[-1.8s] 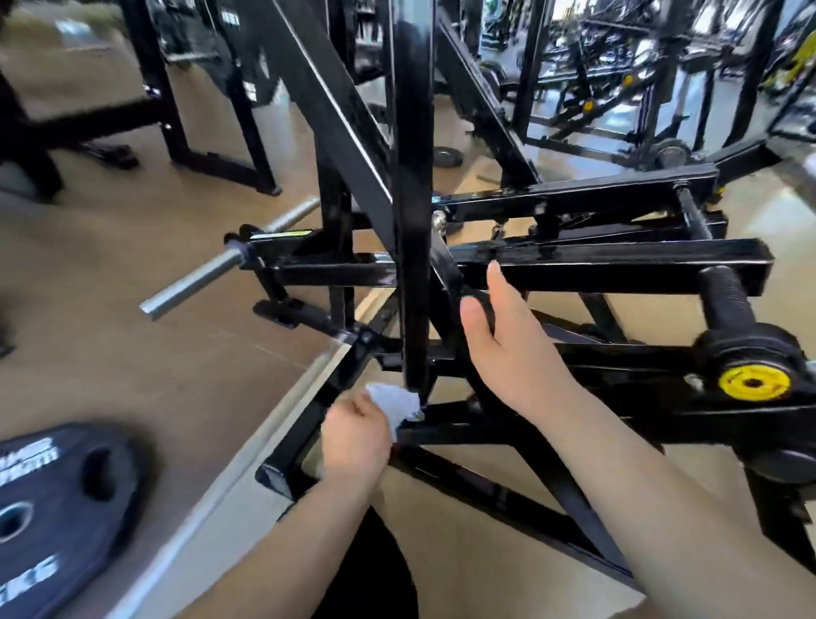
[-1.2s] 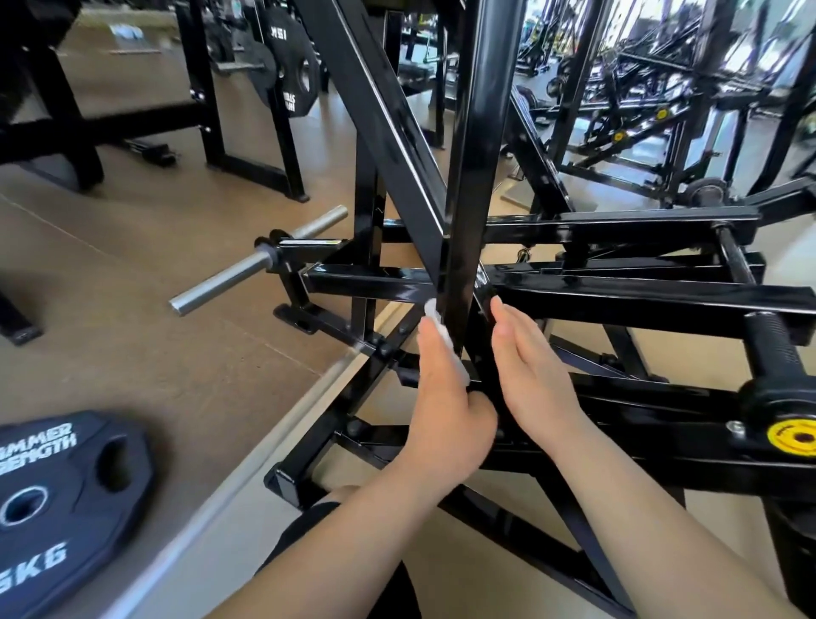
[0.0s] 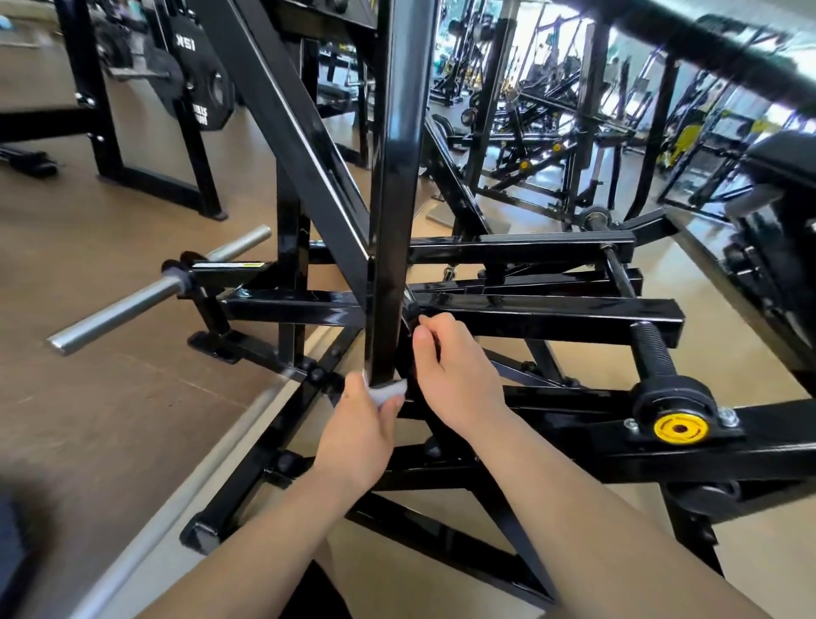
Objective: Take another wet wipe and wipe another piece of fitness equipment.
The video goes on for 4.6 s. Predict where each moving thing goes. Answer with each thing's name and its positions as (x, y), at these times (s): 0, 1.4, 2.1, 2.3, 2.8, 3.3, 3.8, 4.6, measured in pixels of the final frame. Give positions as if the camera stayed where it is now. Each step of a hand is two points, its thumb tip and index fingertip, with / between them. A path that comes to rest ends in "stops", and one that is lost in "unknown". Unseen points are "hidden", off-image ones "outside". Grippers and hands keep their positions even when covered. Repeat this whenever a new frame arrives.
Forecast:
white wet wipe: (386, 389) (399, 260) outside outside outside outside outside outside
left hand: (394, 391)/(377, 380) (415, 264)/(386, 258) outside outside outside outside outside outside
right hand: (423, 327)/(418, 324) (432, 161)/(394, 239) outside/(458, 4) unknown

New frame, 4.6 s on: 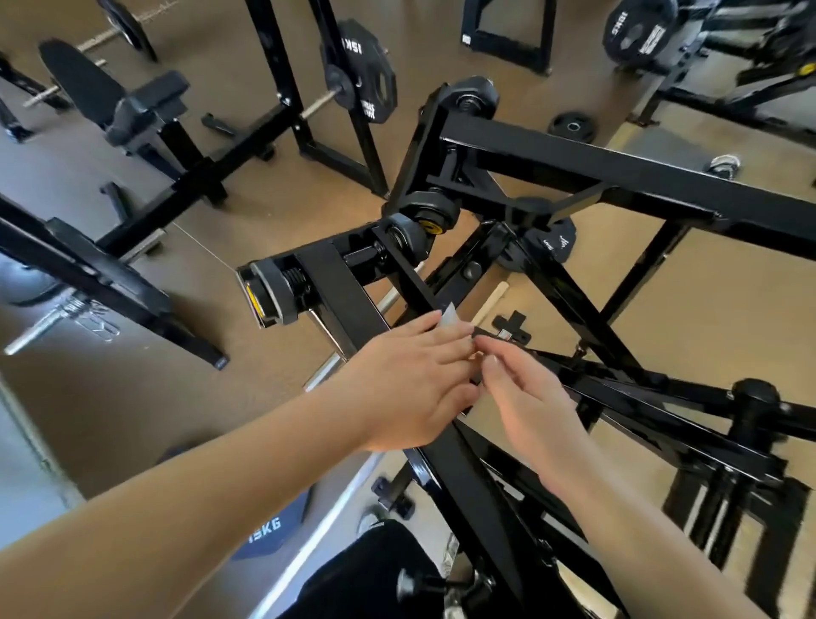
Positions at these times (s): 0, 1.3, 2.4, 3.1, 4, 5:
white wet wipe: (449, 319) hidden hidden (302, 222) (536, 331) (427, 268)
left hand: (475, 383)/(484, 359) (256, 251)/(267, 238) (248, 248)/(257, 223) (249, 251)/(263, 225) (457, 300)/(467, 268) (439, 257)/(420, 210)
right hand: (488, 360)/(470, 333) (286, 267)/(288, 231) (342, 219)/(347, 229) (302, 191)/(305, 230) (537, 322)/(534, 357) (440, 288)/(433, 261)

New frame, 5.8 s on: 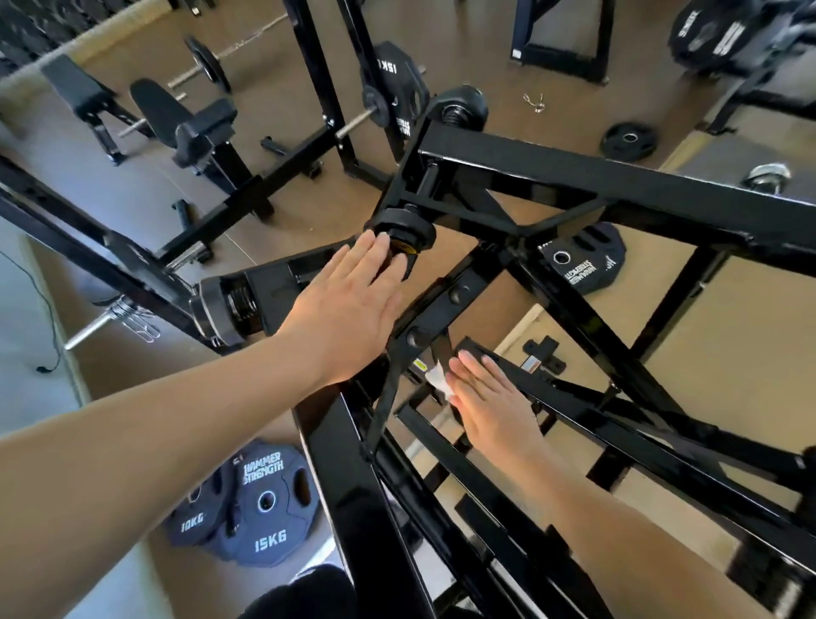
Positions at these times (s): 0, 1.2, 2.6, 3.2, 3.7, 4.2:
white wet wipe: (440, 380) (584, 405) (576, 515) (514, 505) (497, 499) (516, 509)
left hand: (396, 289)/(397, 248) (533, 427)/(532, 410) (575, 498)/(570, 487) (512, 491)/(502, 478) (483, 462)/(470, 452) (503, 469)/(500, 455)
right hand: (455, 398)/(453, 377) (586, 420)/(590, 397) (593, 523)/(580, 531) (518, 538)/(517, 504) (508, 533)/(499, 501) (527, 549)/(521, 516)

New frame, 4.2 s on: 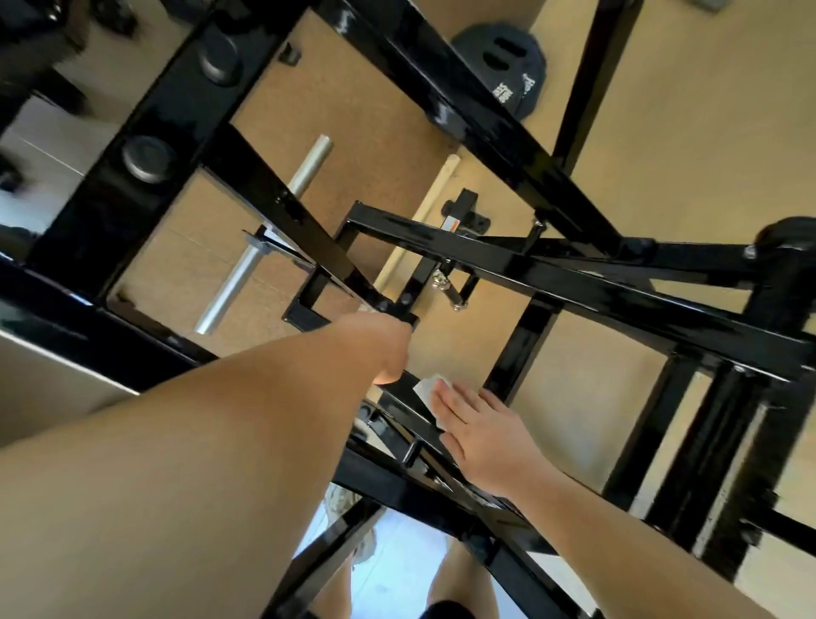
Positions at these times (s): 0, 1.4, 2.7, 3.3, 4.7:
right hand: (446, 434)/(439, 398) outside unknown

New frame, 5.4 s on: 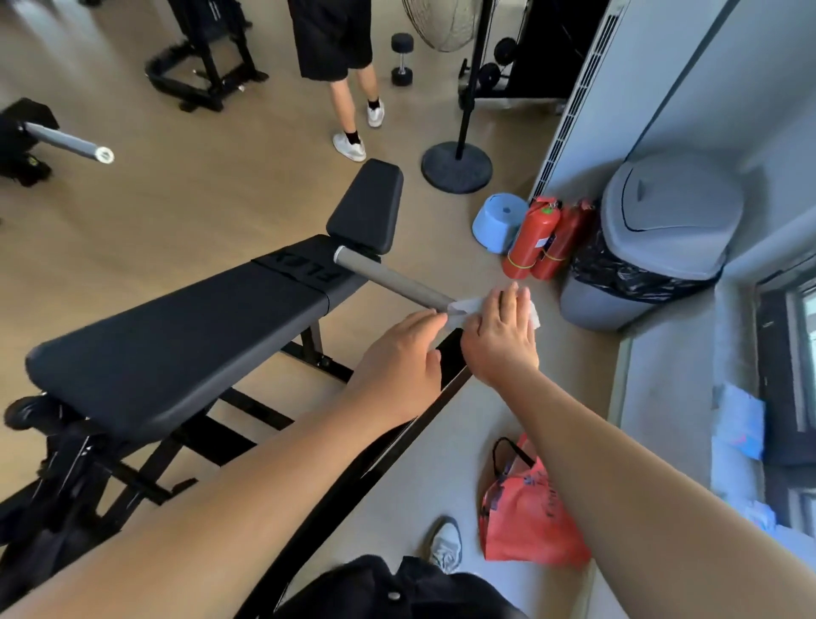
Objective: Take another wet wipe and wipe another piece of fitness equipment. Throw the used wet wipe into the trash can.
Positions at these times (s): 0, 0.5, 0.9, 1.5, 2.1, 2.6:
white wet wipe: (482, 310) (474, 314) (484, 306) (780, 296) (696, 184) (649, 194)
left hand: (434, 344)/(443, 304) (453, 329)/(459, 295) (456, 318)/(470, 287) (783, 319)/(793, 312) (693, 176)/(701, 173) (640, 200)/(654, 198)
right hand: (482, 314)/(502, 286) (488, 318)/(484, 306) (500, 304)/(498, 288) (788, 294)/(753, 303) (738, 182)/(725, 195) (679, 201)/(673, 195)

